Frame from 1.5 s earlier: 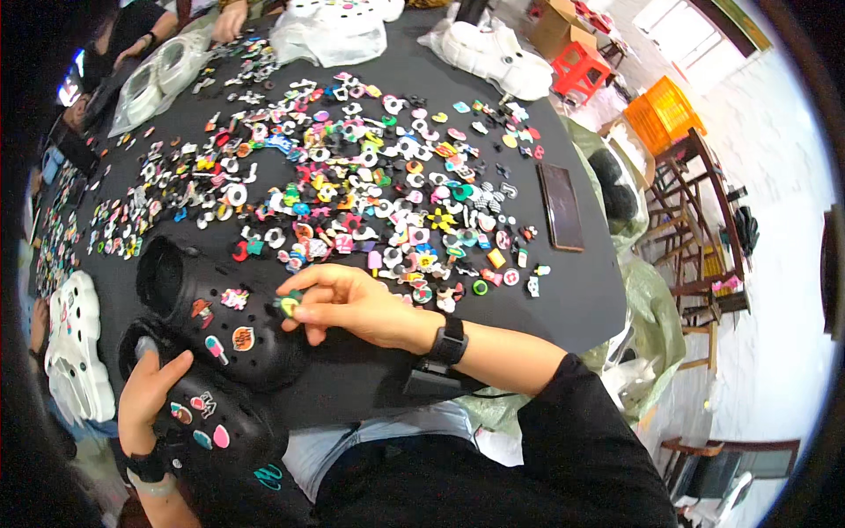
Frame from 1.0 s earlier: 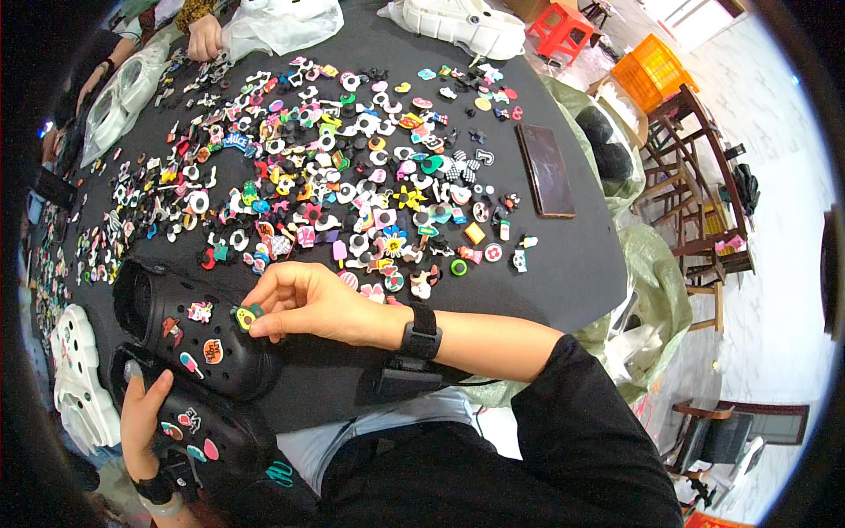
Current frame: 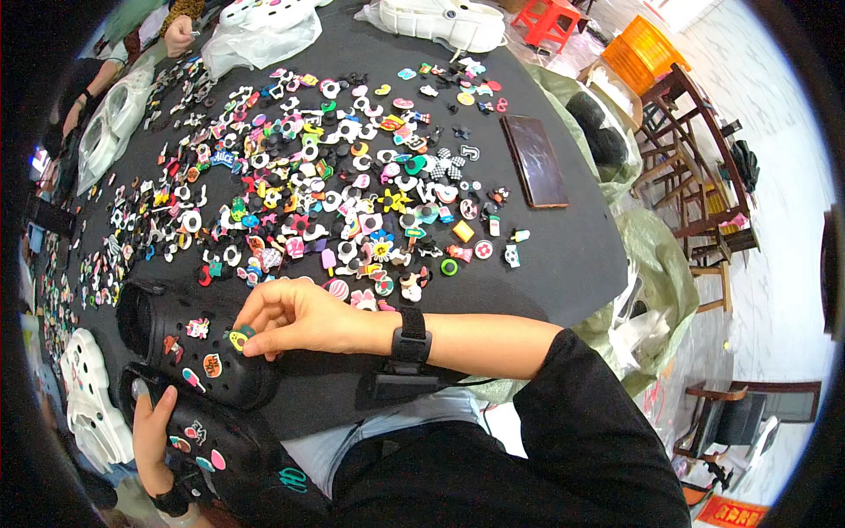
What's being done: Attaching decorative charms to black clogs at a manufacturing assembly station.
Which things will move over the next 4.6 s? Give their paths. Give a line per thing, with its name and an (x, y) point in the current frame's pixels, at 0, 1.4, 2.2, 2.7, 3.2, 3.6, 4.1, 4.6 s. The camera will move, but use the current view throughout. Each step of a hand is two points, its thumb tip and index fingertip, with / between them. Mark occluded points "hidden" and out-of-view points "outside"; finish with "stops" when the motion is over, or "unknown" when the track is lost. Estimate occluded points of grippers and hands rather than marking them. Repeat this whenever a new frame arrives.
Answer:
green avocado charm: (240, 339) (239, 327) (275, 426) (276, 415) (279, 410) (290, 418) (286, 416) (327, 398)
left hand: (167, 387)/(165, 376) (165, 388)/(163, 377) (169, 389)/(170, 387) (174, 385)/(174, 382) (178, 387)/(175, 410) (182, 387)/(177, 412) (182, 387)/(182, 401) (184, 389)/(185, 401)
right hand: (250, 352)/(239, 332) (248, 351)/(235, 328) (291, 439)/(276, 421) (293, 434)/(274, 411) (287, 424)/(274, 409) (288, 424)/(294, 418) (291, 425)/(287, 415) (335, 410)/(325, 390)

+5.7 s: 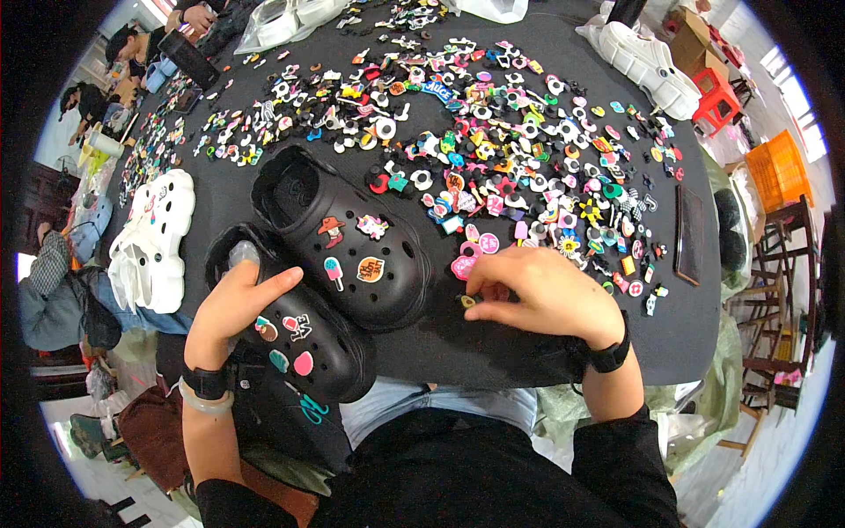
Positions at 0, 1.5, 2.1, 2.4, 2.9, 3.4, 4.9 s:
right hand: (476, 317)/(482, 293) (470, 237)/(454, 197) (459, 266)/(438, 249) (497, 225)/(486, 212) (521, 219)/(509, 191) (519, 223)/(509, 200) (489, 234)/(482, 217)

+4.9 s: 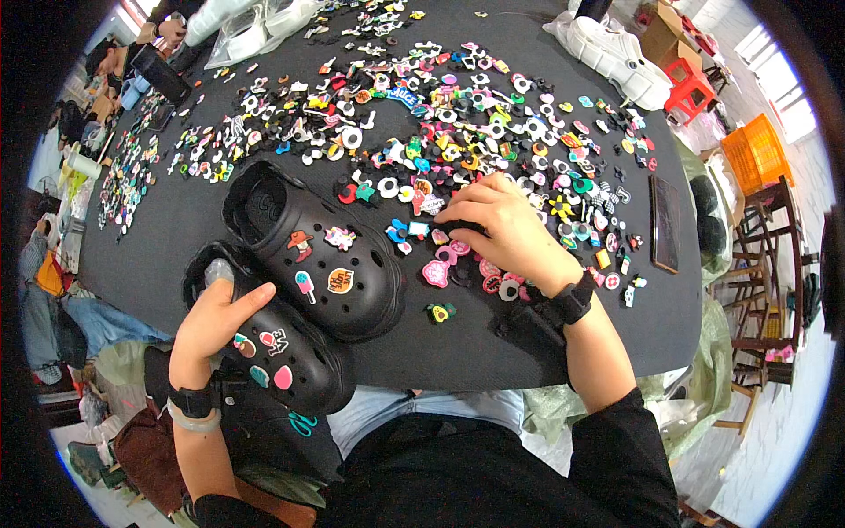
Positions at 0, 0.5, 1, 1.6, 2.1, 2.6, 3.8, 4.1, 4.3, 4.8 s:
black clog with shell and LOVE charms: (271, 333) (271, 332) (268, 333) (274, 332) (277, 329) (279, 326) (293, 353) (357, 381) (378, 372) (366, 386)
small pink charm: (456, 211) (460, 203) (465, 206) (471, 201) (463, 191) (463, 186) (450, 212) (420, 296) (416, 323) (390, 367)
left hand: (265, 286)/(249, 298) (266, 287)/(252, 288) (267, 288)/(255, 292) (284, 288)/(256, 314) (277, 265)/(277, 298) (286, 263)/(276, 300) (283, 342)/(290, 347) (348, 341)/(374, 357) (365, 354)/(391, 361) (370, 354)/(362, 385)
right hand: (458, 237)/(449, 221) (468, 207)/(456, 189) (469, 215)/(448, 187) (477, 209)/(462, 188) (482, 193)/(462, 170) (477, 186)/(466, 174) (468, 210)/(452, 179) (447, 297)/(422, 262) (425, 354)/(400, 318) (402, 389)/(387, 350)

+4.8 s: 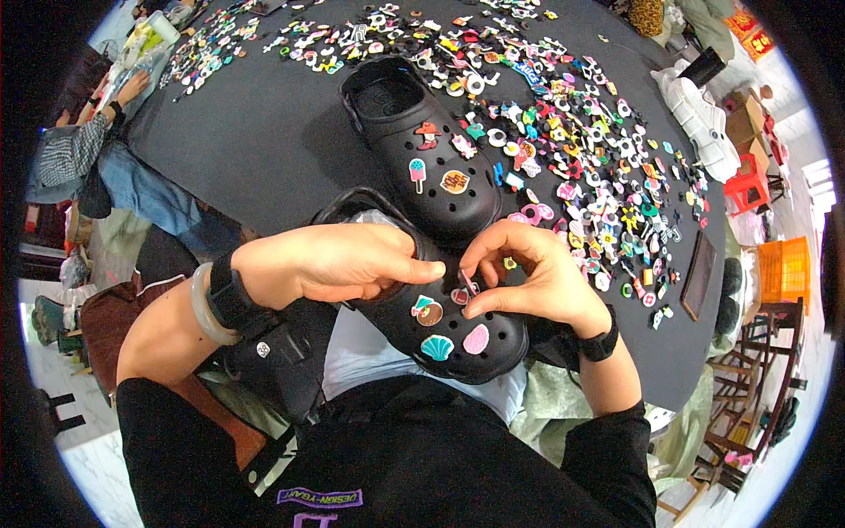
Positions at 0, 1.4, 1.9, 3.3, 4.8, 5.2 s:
black clog with shell and LOVE charms: (430, 297) (429, 294) (372, 274) (429, 284) (314, 248) (322, 237)
small pink charm: (469, 282) (433, 282) (359, 259) (422, 259) (302, 248) (318, 225)
left hand: (454, 263)/(423, 297) (444, 297)/(437, 299) (372, 276)/(380, 273) (432, 272)/(434, 281) (305, 261)/(321, 249) (321, 241)/(319, 240)
right hand: (468, 311)/(468, 266) (498, 251)/(485, 250) (467, 312)/(445, 275) (459, 301)/(440, 262) (478, 300)/(450, 276) (471, 302)/(445, 273)

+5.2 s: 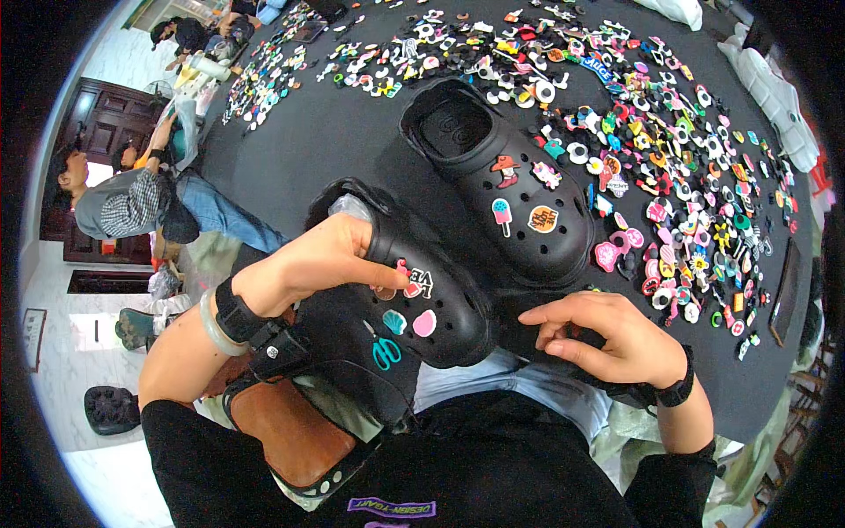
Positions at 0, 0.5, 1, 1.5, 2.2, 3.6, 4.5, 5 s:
black clog with shell and LOVE charms: (407, 280) (489, 327) (488, 333) (486, 336) (481, 332) (473, 336) (477, 334) (410, 288)
small pink charm: (401, 268) (513, 339) (506, 355) (506, 358) (498, 360) (493, 364) (477, 350) (393, 274)
left hand: (405, 284)/(404, 283) (504, 366)/(494, 349) (501, 376)/(496, 353) (500, 372)/(487, 366) (487, 364)/(487, 348) (481, 367)/(478, 352) (474, 360)/(477, 349) (387, 282)/(404, 272)
right hand: (554, 348)/(529, 319) (530, 371)/(513, 342) (523, 355)/(516, 344) (521, 361)/(517, 353) (512, 362)/(510, 350) (506, 378)/(516, 348) (510, 373)/(511, 325) (522, 371)/(517, 307)

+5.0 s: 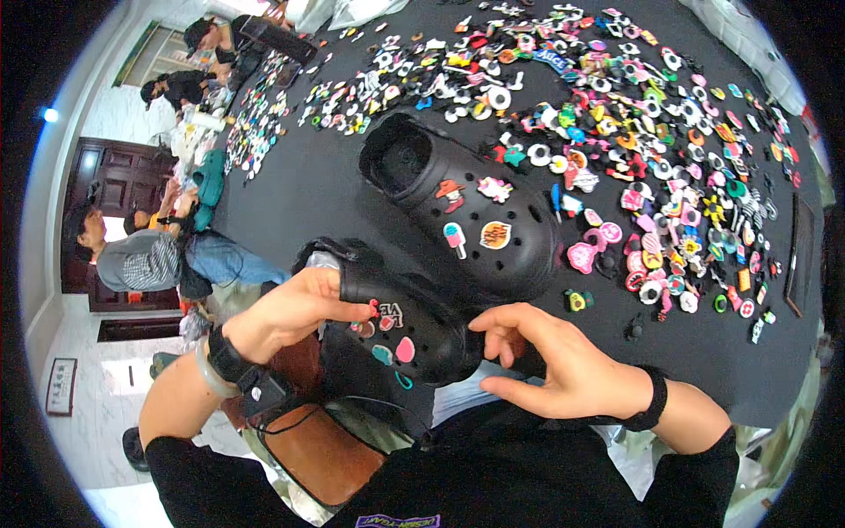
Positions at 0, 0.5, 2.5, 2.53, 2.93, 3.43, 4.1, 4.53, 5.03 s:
black clog with shell and LOVE charms: (391, 317) (389, 316) (445, 333) (450, 337) (470, 341) (470, 341) (475, 343) (451, 361) (453, 366)
small pink charm: (374, 306) (383, 306) (456, 334) (464, 339) (483, 347) (554, 317) (544, 354) (543, 342) (534, 347)
left hand: (369, 314)/(384, 302) (378, 318)/(393, 303) (451, 348)/(448, 349) (463, 350)/(460, 352) (484, 349)/(453, 358) (474, 331)/(451, 356) (479, 348)/(488, 347) (442, 344)/(475, 347) (434, 354)/(472, 353)
right hand: (492, 388)/(477, 326) (485, 397)/(469, 332) (490, 382)/(485, 334) (489, 382)/(486, 336) (491, 350)/(488, 336) (561, 308)/(552, 302) (550, 352)/(542, 345) (541, 367)/(540, 345) (530, 364)/(532, 346)

